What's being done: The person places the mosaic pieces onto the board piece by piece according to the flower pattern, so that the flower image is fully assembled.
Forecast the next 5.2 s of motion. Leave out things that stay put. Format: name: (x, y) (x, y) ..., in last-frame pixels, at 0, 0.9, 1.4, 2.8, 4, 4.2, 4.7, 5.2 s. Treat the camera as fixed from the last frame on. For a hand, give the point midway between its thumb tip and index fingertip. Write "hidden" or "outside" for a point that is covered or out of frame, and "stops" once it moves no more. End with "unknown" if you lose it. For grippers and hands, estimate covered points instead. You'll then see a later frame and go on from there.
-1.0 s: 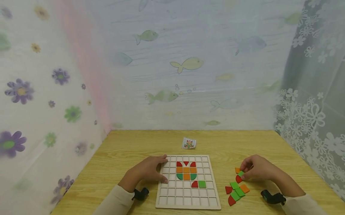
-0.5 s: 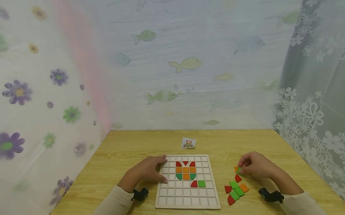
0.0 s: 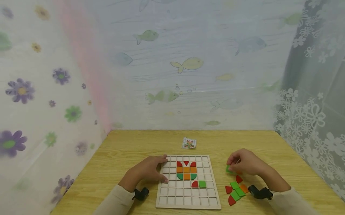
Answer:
green square mosaic tile: (229, 170) (205, 170) (194, 176) (187, 184) stops
right hand: (226, 168) (202, 167) (192, 172) (186, 180) (185, 180) (188, 177) (202, 175) (217, 180)

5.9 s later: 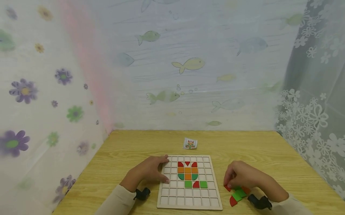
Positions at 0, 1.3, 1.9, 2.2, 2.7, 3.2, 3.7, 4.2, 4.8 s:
red quarter-circle mosaic tile: (227, 188) (225, 181) (215, 178) (208, 178) (198, 179) (190, 178) (183, 181) (181, 184) (180, 184)
right hand: (224, 185) (224, 183) (213, 179) (207, 179) (196, 180) (188, 179) (181, 183) (179, 185) (178, 187)

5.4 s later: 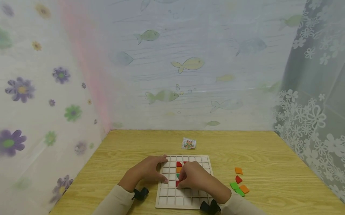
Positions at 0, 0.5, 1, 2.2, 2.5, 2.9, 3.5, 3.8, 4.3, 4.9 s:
green square mosaic tile: (234, 186) (234, 186) (234, 186) (233, 184) (231, 181) (231, 180) (225, 176) (219, 175) (207, 178) (193, 179)
right hand: (177, 186) (189, 179) (203, 174) (229, 179) (228, 179) (229, 180) (223, 177) (218, 176) (206, 178) (192, 180)

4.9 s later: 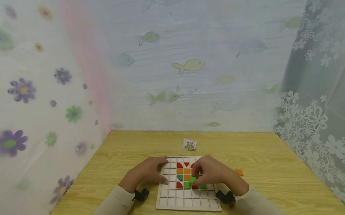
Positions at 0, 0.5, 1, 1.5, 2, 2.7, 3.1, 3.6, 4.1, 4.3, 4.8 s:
green square mosaic tile: (193, 180) (183, 180) (176, 182) (173, 184) stops
right hand: (192, 181) (183, 181) (175, 184) (172, 185) (171, 186) (171, 187) (170, 187) (179, 183) (191, 180) (197, 180) (215, 179)

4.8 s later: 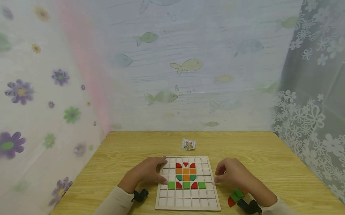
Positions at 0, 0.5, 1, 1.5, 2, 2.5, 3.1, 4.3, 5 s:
red quarter-circle mosaic tile: (238, 180) (238, 180) (237, 179) (234, 176) (229, 172) (218, 171) (204, 175) (178, 188) (171, 192)
right hand: (213, 179) (231, 178) (235, 179) (233, 178) (227, 175) (215, 171) (201, 174) (175, 186) (170, 190)

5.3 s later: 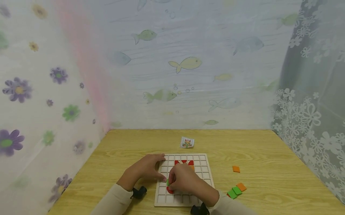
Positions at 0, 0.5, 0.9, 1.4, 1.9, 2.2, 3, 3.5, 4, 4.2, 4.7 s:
orange square mosaic tile: (236, 169) (236, 169) (236, 169) (236, 169) hidden hidden (235, 169) (236, 169) (235, 167) (234, 167) (227, 168)
right hand: (168, 188) (168, 187) (171, 186) (186, 180) (205, 170) (214, 165) (234, 167) (235, 170) (235, 169) (234, 169) (226, 169)

